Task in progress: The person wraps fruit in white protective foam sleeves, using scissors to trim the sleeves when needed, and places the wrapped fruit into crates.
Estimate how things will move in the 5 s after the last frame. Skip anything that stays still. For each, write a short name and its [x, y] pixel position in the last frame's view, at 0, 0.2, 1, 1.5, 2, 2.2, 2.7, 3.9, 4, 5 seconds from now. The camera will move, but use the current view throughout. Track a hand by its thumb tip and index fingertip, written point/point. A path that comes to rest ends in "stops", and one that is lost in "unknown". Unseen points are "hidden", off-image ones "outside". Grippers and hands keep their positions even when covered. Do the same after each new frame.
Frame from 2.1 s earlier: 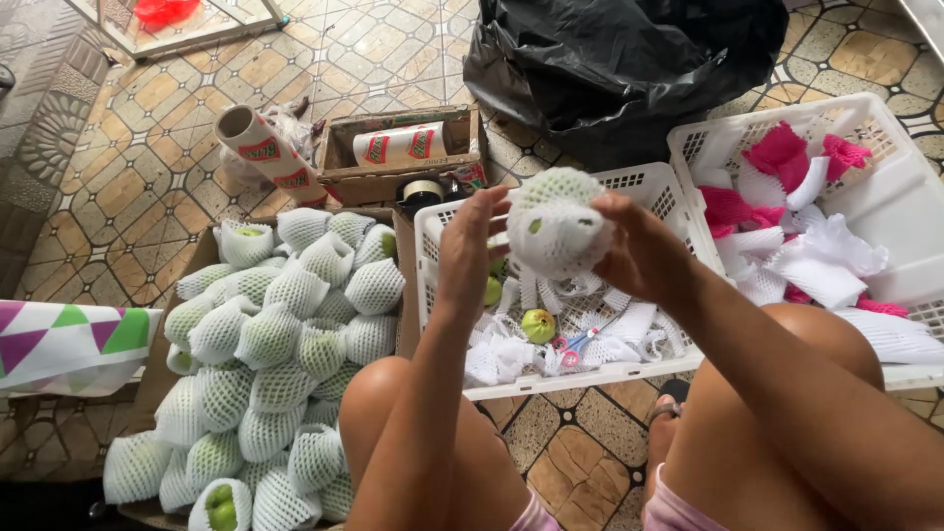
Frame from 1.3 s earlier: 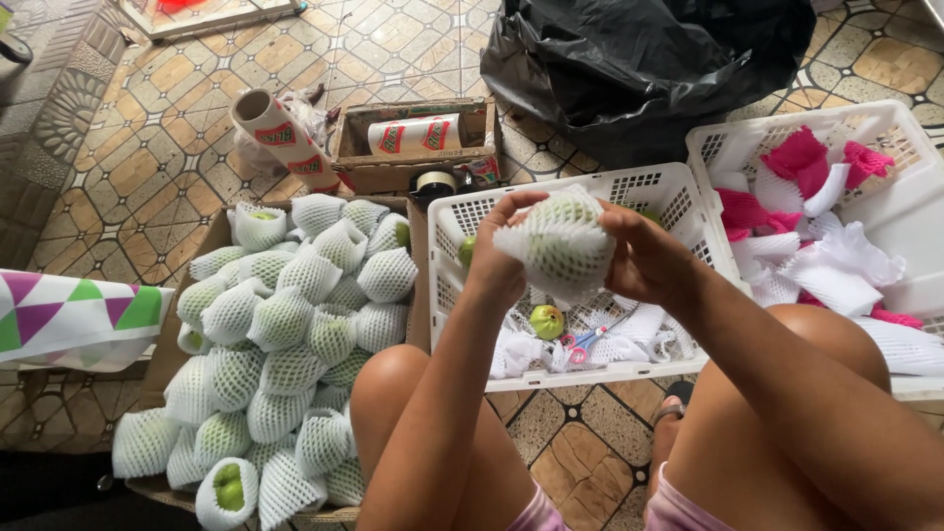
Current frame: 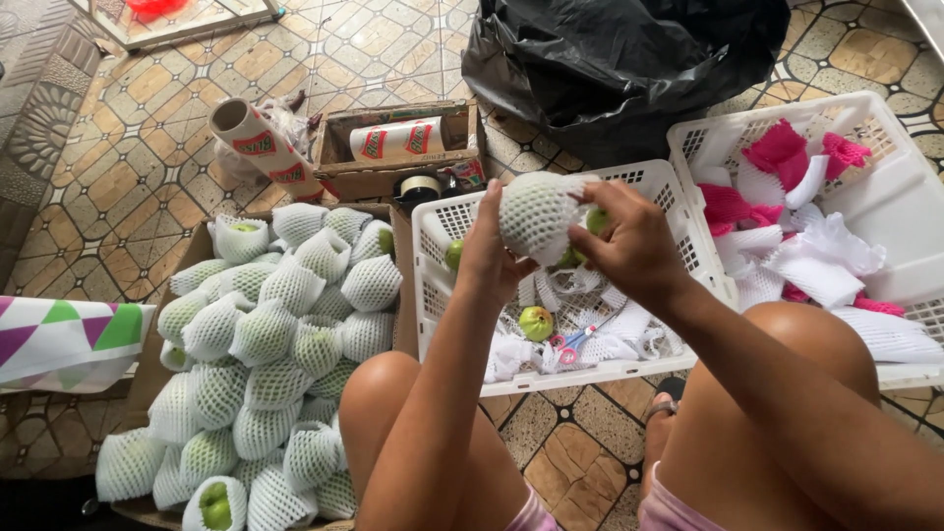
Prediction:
green guava in white foam sleeve: [540, 217] [551, 209] [574, 196] [570, 196] [567, 192] [573, 193] [590, 174] [413, 184] [403, 189] [419, 178]
scissors with blue and pink handles: [574, 342] [574, 342] [574, 342] [574, 342] [574, 342] [574, 342] [574, 342] [602, 331] [604, 329] [585, 355]
left hand: [493, 177]/[512, 194] [501, 175]/[513, 192] [549, 168]/[562, 177] [571, 247]/[582, 184] [603, 237]/[610, 201] [614, 248]/[625, 215] [594, 249]/[616, 228] [364, 192]/[361, 160] [343, 190]/[389, 163] [353, 175]/[384, 153]
right hand: [558, 229]/[572, 197] [551, 245]/[573, 257] [560, 224]/[570, 179] [571, 237]/[578, 147] [589, 212]/[574, 154] [601, 202]/[589, 150] [607, 186]/[619, 158] [569, 356]/[564, 361] [572, 349]/[575, 354] [581, 340]/[608, 342]

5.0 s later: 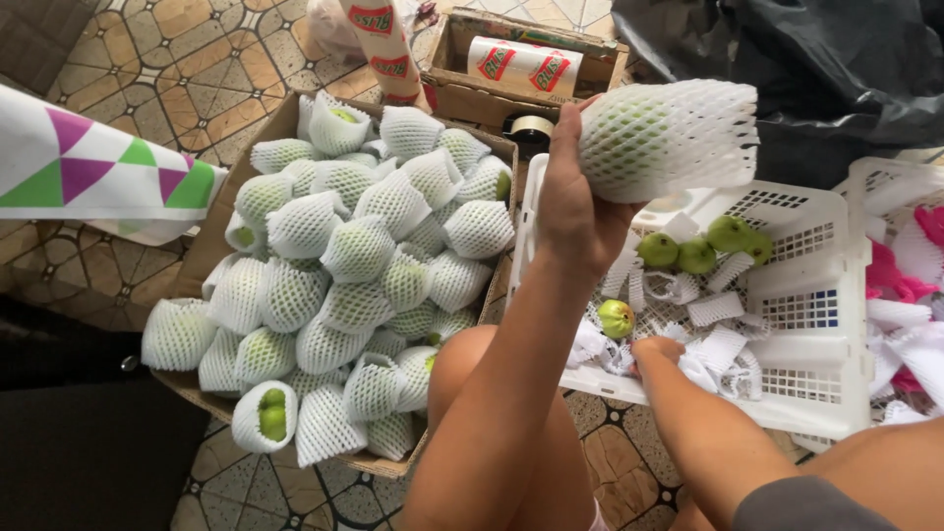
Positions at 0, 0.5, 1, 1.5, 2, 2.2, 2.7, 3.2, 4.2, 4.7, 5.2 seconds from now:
green guava in white foam sleeve: [642, 142] [638, 145] [665, 168] [719, 213] [718, 203] [728, 215] [725, 220] [721, 219] [729, 233] [753, 237] [771, 252]
scissors with blue and pink handles: [637, 358] [697, 318] [791, 329] [748, 352] [748, 340] [760, 345] [765, 338] [765, 340] [773, 348] [782, 332] [819, 332]
left hand: [561, 111]/[608, 95] [562, 113]/[610, 98] [644, 145]/[619, 119] [763, 208]/[693, 149] [754, 196]/[686, 142] [776, 209]/[708, 152] [770, 215]/[708, 162] [761, 203]/[708, 162] [779, 232]/[724, 169] [805, 248]/[743, 172] [821, 281]/[772, 193]
right hand: [645, 345]/[672, 356] [671, 324]/[680, 328] [791, 364]/[733, 332] [756, 418]/[698, 376] [734, 398]/[721, 391] [760, 397]/[726, 388] [754, 385]/[739, 393] [754, 393]/[740, 398] [798, 431]/[730, 392] [767, 394]/[754, 392] [821, 384]/[776, 381]

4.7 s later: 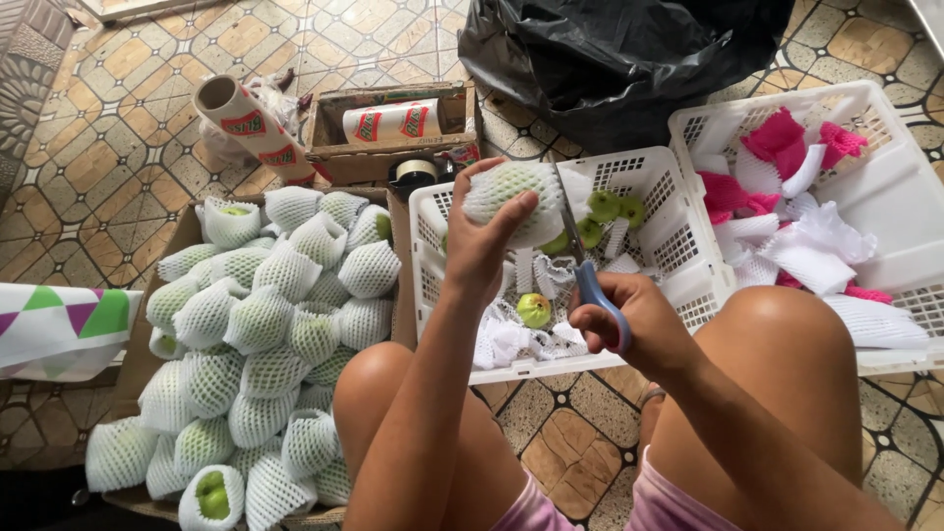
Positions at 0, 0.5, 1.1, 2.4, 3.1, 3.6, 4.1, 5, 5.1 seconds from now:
green guava in white foam sleeve: [516, 204] [534, 210] [553, 236] [570, 240] [499, 203] [474, 191] [493, 207] [497, 214] [502, 218]
scissors with blue and pink handles: [584, 268] [592, 258] [637, 236] [680, 192] [613, 270] [554, 313] [557, 305] [556, 295] [558, 291]
left hand: [536, 200]/[501, 159] [562, 220]/[527, 167] [597, 250]/[567, 191] [567, 229]/[554, 180] [447, 171]/[471, 168] [475, 190]/[452, 156] [505, 211]/[478, 159] [496, 197]/[486, 166] [504, 200]/[493, 170]
right hand: [568, 319]/[574, 323] [578, 295]/[574, 307] [628, 255]/[601, 267] [605, 223]/[636, 198] [573, 310]/[578, 290] [531, 363]/[532, 353] [531, 347]/[533, 346] [527, 332]/[545, 341] [528, 331]/[546, 337]

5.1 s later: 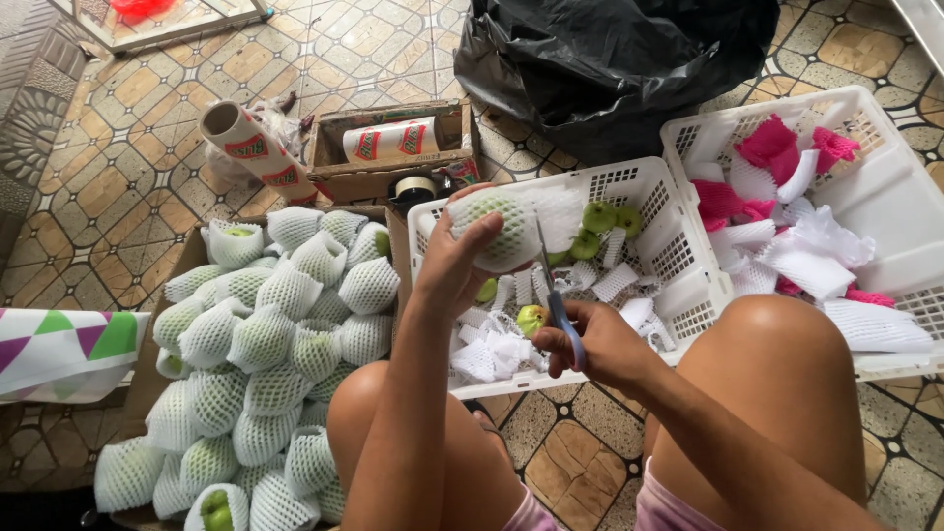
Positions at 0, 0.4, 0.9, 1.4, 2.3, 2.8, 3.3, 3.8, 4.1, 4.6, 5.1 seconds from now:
green guava in white foam sleeve: [497, 227] [502, 229] [489, 224] [484, 222] [500, 228] [504, 233] [492, 219] [518, 242] [512, 237] [517, 243] [503, 225]
scissors with blue and pink handles: [555, 298] [557, 298] [553, 304] [554, 312] [562, 296] [566, 296] [563, 312] [568, 294] [569, 291] [571, 289] [568, 303]
left hand: [498, 210]/[488, 181] [496, 212]/[490, 193] [484, 199]/[478, 193] [470, 193]/[470, 198] [494, 206]/[490, 203] [484, 200]/[496, 208] [483, 197]/[485, 204] [520, 220]/[510, 220] [506, 209]/[504, 216] [514, 216]/[509, 216] [494, 205]/[490, 199]
right hand: [526, 338]/[544, 344] [528, 338]/[542, 343] [529, 344]/[544, 350] [531, 353]/[543, 355] [539, 336]/[559, 344] [540, 334]/[556, 343] [549, 354]/[549, 354] [549, 326]/[556, 336] [550, 329]/[562, 340] [549, 327]/[558, 337] [552, 349]/[547, 345]

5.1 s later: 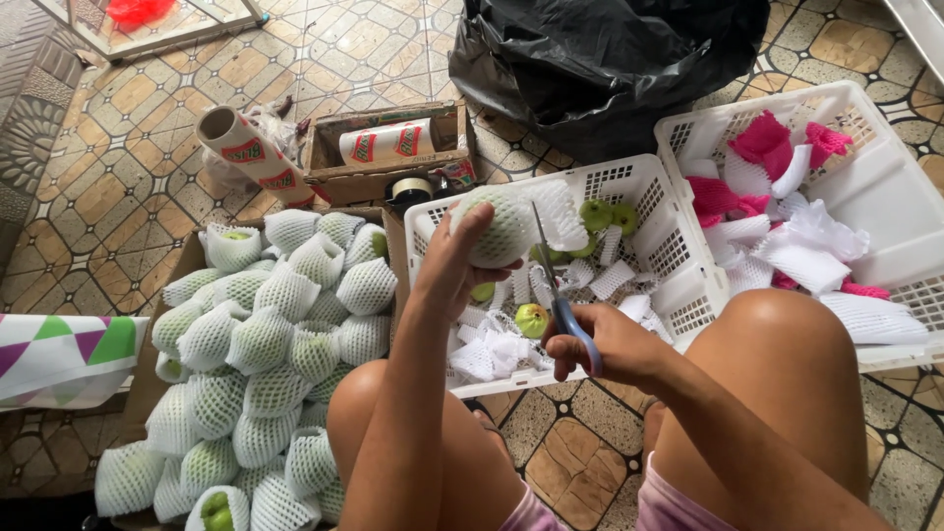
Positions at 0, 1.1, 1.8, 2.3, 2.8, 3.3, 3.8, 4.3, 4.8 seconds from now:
green guava in white foam sleeve: [494, 226] [499, 234] [514, 242] [514, 242] [515, 243] stops
scissors with blue and pink handles: [559, 302] [562, 290] [565, 290] [568, 284] stops
left hand: [484, 206]/[480, 200] [478, 200]/[491, 206] [495, 207]/[508, 222] [497, 211]/[509, 224] [496, 211]/[509, 224] [500, 218]/[510, 231] [500, 216]/[509, 230] [500, 216]/[509, 230] [499, 218]/[513, 237]
right hand: [544, 348]/[540, 344] [545, 332]/[558, 340] [542, 331]/[547, 338] [550, 320]/[559, 336] [552, 318]/[562, 335] [547, 325]/[554, 334] [551, 319]/[563, 335] [552, 328]/[555, 334] [552, 318]/[568, 337]

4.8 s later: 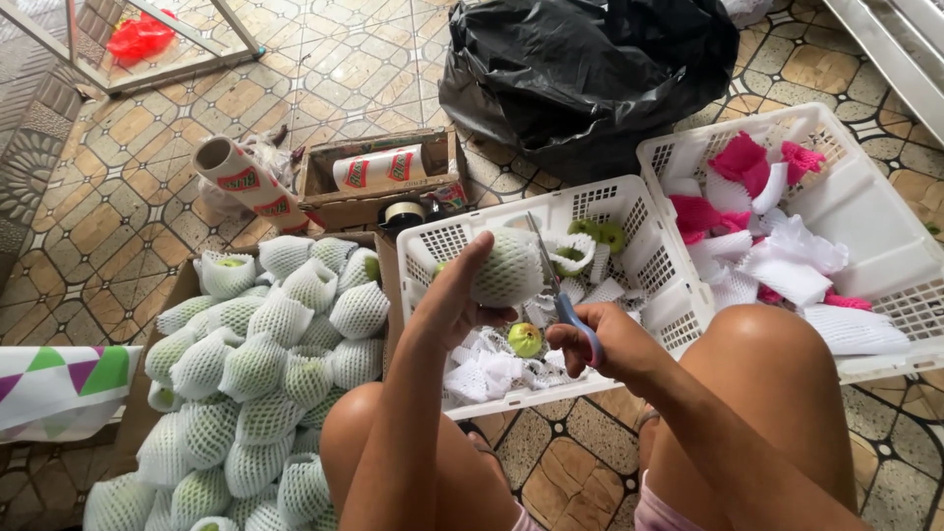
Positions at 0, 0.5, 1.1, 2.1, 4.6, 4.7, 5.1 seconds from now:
scissors with blue and pink handles: [561, 299] [556, 308] [557, 303] [563, 286] [538, 350] stops
left hand: [486, 236]/[502, 255] [480, 230]/[501, 256] [481, 231]/[506, 263] [461, 226]/[495, 247] [376, 450]/[357, 412] [386, 418]/[369, 409] [414, 419]/[392, 406]
right hand: [541, 333]/[557, 351] [537, 345]/[536, 348] [543, 341]/[545, 348] [538, 314]/[548, 311] unknown

